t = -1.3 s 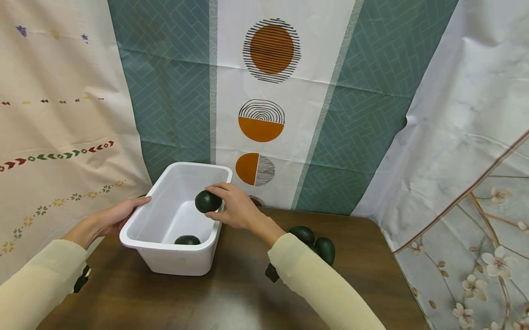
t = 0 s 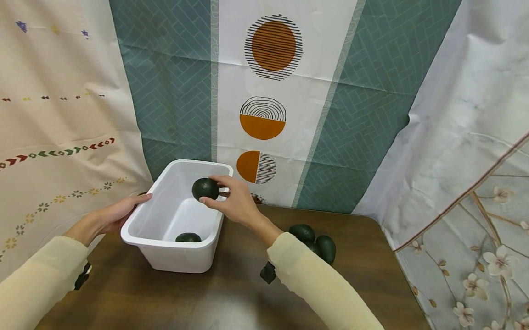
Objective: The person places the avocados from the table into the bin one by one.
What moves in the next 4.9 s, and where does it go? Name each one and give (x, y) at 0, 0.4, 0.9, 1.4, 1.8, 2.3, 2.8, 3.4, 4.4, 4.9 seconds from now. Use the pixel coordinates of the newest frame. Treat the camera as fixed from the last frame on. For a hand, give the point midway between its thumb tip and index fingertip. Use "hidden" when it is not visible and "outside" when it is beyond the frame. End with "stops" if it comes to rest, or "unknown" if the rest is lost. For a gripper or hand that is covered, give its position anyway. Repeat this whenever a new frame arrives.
dark green avocado: (206, 190) (208, 187) (214, 186) (212, 188) (212, 189) (209, 195) (207, 199) (190, 235) stops
right hand: (201, 190) (204, 186) (213, 181) (212, 184) (212, 185) (211, 189) (210, 191) (210, 192) (232, 201) (245, 203)

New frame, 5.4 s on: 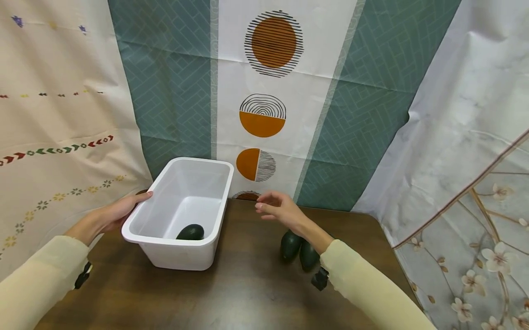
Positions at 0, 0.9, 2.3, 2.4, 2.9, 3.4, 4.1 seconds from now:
right hand: (255, 205) (268, 209) (287, 218) (289, 219) (296, 223) (298, 228) (297, 229)

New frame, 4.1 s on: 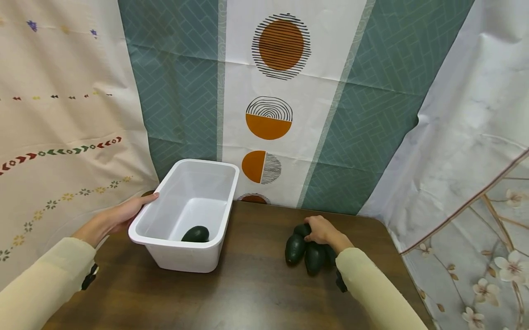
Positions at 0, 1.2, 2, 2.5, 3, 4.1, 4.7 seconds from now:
dark green avocado: (304, 231) (304, 231) (303, 231) (304, 230) (304, 230) (284, 221) (273, 222)
right hand: (302, 232) (301, 233) (301, 232) (302, 231) (302, 231) (280, 221) (269, 222)

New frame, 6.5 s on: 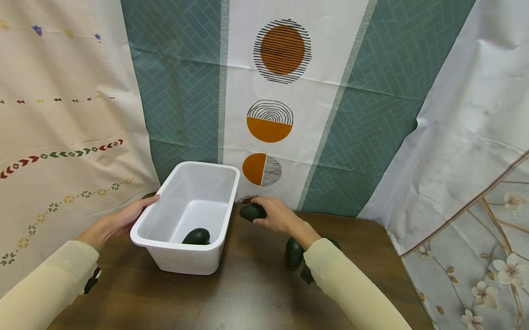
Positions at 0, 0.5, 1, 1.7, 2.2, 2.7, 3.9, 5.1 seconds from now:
dark green avocado: (253, 213) (251, 206) (248, 202) (239, 200) (228, 198) (219, 202) (215, 183) (218, 187)
right hand: (249, 212) (247, 206) (244, 201) (236, 200) (224, 198) (215, 202) (210, 182) (215, 187)

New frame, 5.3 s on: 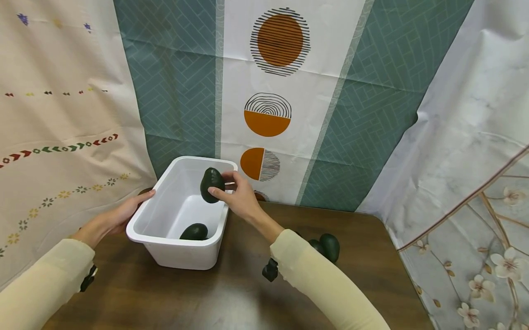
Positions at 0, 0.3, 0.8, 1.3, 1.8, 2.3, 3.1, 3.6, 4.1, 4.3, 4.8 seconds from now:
dark green avocado: (212, 185) (176, 237) stops
right hand: (212, 183) (213, 184) (215, 187) (229, 190) (238, 193) (246, 198) (259, 201) (267, 208) (275, 217) (278, 220) (285, 229)

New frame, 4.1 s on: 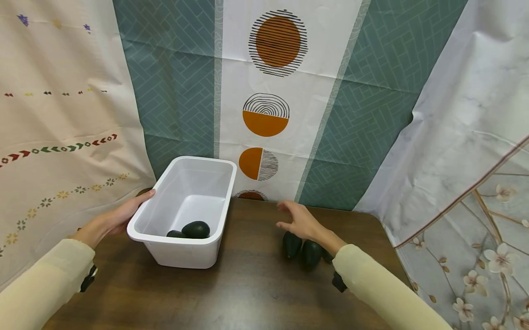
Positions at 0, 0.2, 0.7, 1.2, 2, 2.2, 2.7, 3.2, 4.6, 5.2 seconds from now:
dark green avocado: (292, 245) (292, 245) (292, 245) (291, 244) (285, 244) (282, 246) (278, 245) (278, 245) (279, 242) (279, 240)
right hand: (274, 216) (277, 219) (284, 228) (287, 237) (283, 244) (281, 245) (277, 246) (277, 245) (277, 243) (277, 241)

